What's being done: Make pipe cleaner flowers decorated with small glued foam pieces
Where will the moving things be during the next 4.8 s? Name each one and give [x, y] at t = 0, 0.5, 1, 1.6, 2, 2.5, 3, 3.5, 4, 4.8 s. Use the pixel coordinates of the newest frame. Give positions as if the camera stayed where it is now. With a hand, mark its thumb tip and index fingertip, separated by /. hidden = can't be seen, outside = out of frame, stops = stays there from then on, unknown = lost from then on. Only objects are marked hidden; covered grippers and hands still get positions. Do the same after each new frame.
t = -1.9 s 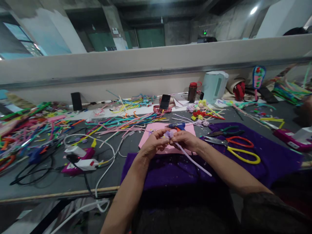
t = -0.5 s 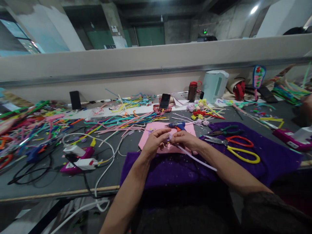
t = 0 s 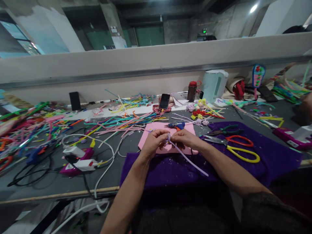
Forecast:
lilac pipe cleaner flower: [169, 137] [169, 138] [165, 135] [157, 132] [159, 134] [164, 134] [165, 135] [165, 134] [165, 135] [165, 131]
left hand: [168, 135]/[169, 134] [169, 136]/[169, 133] [163, 132]/[165, 130] [158, 128]/[159, 127] [161, 128]/[162, 128] [165, 130]/[166, 130] [165, 130]/[166, 129] [166, 130]/[166, 130] [166, 131]/[168, 131] [170, 136]/[169, 133]
right hand: [170, 139]/[172, 145] [170, 139]/[172, 145] [172, 136]/[176, 137] [194, 112]/[194, 117] [197, 115]/[196, 112] [167, 136]/[169, 135] [168, 136]/[169, 136] [169, 135]/[170, 136] [170, 138]/[170, 138] [171, 133]/[167, 134]

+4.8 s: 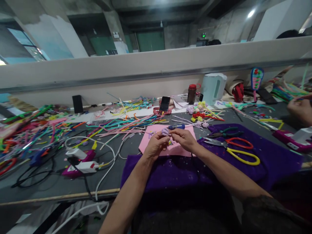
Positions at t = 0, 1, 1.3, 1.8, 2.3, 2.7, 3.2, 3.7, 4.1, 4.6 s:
left hand: [171, 138]/[170, 135] [166, 134]/[165, 129] [168, 134]/[168, 130] [169, 136]/[168, 129] [168, 137]/[166, 128] [169, 137]/[168, 131] [165, 136]/[165, 130] [165, 137]/[167, 132] [167, 135]/[166, 133] [165, 133]/[164, 131]
right hand: [172, 135]/[168, 136] [173, 133]/[171, 135] [172, 134]/[171, 141] [172, 134]/[171, 141] [172, 134]/[171, 141] [172, 135]/[173, 140] [171, 135]/[169, 138] [171, 134]/[170, 138] stops

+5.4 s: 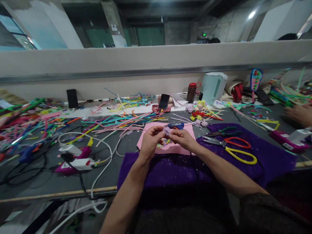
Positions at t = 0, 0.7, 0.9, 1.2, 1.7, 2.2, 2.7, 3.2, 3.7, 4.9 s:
lilac pipe cleaner flower: [167, 131] [167, 130] [168, 130] [168, 128] [173, 128] [164, 131] [157, 127] [163, 128] [168, 129] [168, 129]
left hand: [166, 132]/[164, 129] [166, 132]/[165, 129] [166, 132]/[165, 129] [164, 130]/[163, 126] [174, 138]/[173, 133] [171, 136]/[168, 131] [162, 131]/[162, 129] [167, 134]/[167, 134] [171, 136]/[170, 137] [170, 135]/[170, 137]
right hand: [169, 137]/[172, 142] [170, 135]/[170, 142] [170, 135]/[170, 141] [173, 132]/[171, 138] [175, 138]/[174, 140] [170, 137]/[164, 132] [167, 138]/[166, 132] [169, 135]/[170, 134] [171, 134]/[173, 134] [173, 129]/[174, 132]

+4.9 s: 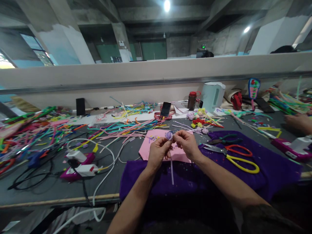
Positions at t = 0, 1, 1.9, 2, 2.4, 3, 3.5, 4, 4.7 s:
lilac pipe cleaner flower: [169, 136] [169, 136] [163, 136] [163, 136] [162, 133] [162, 133] [162, 131] stops
left hand: [172, 142]/[172, 144] [169, 140]/[170, 146] [169, 142]/[168, 140] [168, 142]/[169, 141] [163, 140]/[165, 140] [161, 138]/[165, 138] [166, 141]/[167, 136] stops
right hand: [174, 136]/[175, 139] [174, 136]/[175, 140] [174, 138]/[177, 140] [174, 138]/[176, 141] [174, 138]/[175, 142] [171, 141]/[173, 146] [175, 138]/[173, 138] [174, 138]/[177, 142] [178, 138]/[176, 141]

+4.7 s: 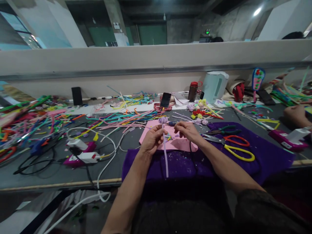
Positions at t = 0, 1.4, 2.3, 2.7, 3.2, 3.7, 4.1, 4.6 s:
lilac pipe cleaner flower: [163, 121] [161, 121] [153, 118] [147, 117] [151, 117] [150, 117] [151, 118] [153, 117]
left hand: [165, 130]/[164, 127] [164, 129]/[166, 126] [158, 126]/[158, 123] [153, 125]/[153, 122] [154, 125]/[155, 123] [154, 126]/[156, 124] [156, 127]/[157, 124] [157, 126]/[158, 124]
right hand: [177, 128]/[175, 131] [175, 131]/[176, 131] [192, 118]/[193, 119] [185, 122]/[182, 122] [166, 112]/[163, 113] [169, 118]/[167, 114] [170, 125]/[171, 126] [172, 121]/[179, 126]

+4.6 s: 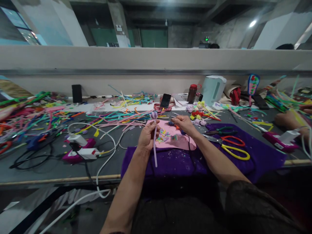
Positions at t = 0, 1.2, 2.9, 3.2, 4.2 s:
lilac pipe cleaner flower: [154, 115] [155, 116] [156, 117] [159, 119] [156, 125]
scissors with yellow and red handles: [224, 142] [224, 142] hidden [219, 131] [172, 136]
left hand: [158, 124]/[159, 122] [159, 124]/[159, 123] [160, 124]/[161, 125] [162, 127]/[163, 126] [163, 134]/[163, 132]
right hand: [173, 120]/[179, 125] [172, 123]/[172, 122] unknown

